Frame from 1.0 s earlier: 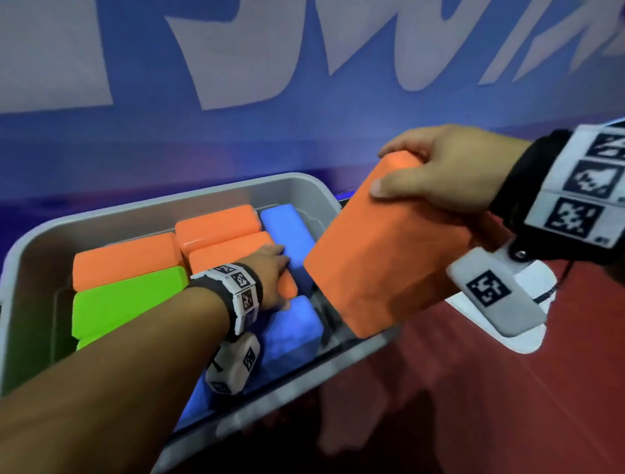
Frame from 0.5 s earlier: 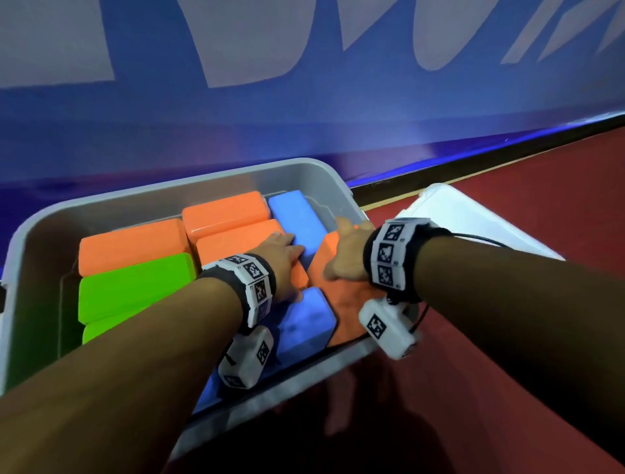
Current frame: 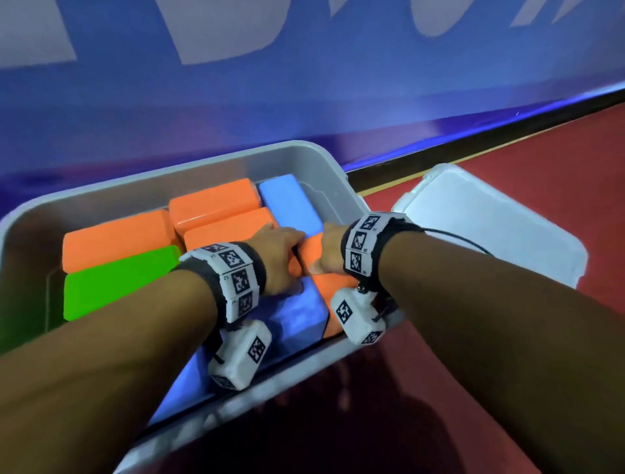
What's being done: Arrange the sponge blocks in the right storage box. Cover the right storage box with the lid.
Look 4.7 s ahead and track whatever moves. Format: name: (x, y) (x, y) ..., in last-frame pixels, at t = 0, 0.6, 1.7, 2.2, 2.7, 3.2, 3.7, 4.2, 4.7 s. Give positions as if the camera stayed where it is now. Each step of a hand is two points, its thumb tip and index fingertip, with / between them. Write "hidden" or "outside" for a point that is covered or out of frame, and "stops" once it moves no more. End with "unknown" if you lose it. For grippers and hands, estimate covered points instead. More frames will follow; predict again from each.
orange sponge block: (330, 283) (363, 291) (363, 291) (363, 291) hidden hidden hidden hidden hidden
white plastic box lid: (488, 233) (488, 233) (490, 244) (469, 158) (186, 323) (152, 320) (169, 300) (169, 301) (156, 293)
left hand: (304, 286)/(305, 250) (434, 279)/(423, 235) (427, 291)/(430, 222) (381, 171)/(355, 151) (31, 286)/outside outside outside/(5, 328) (16, 316)/(15, 319) (10, 316)/(11, 327)
right hand: (311, 267)/(310, 262) (448, 261)/(444, 256) (443, 265)/(448, 257) (421, 252)/(441, 219) outside (218, 450)/(203, 411) (22, 332)/(48, 265) outside/(25, 258) (20, 323)/(22, 280)

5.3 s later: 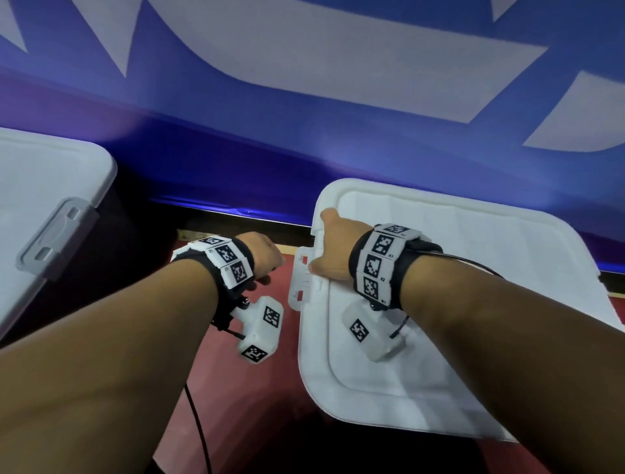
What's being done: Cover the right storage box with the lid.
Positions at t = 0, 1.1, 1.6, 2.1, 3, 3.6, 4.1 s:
white plastic box lid: (459, 303) hidden (468, 317) (446, 313) (445, 306) (462, 315) (368, 299)
grey plastic storage box: hidden hidden hidden hidden hidden (477, 338) (376, 322)

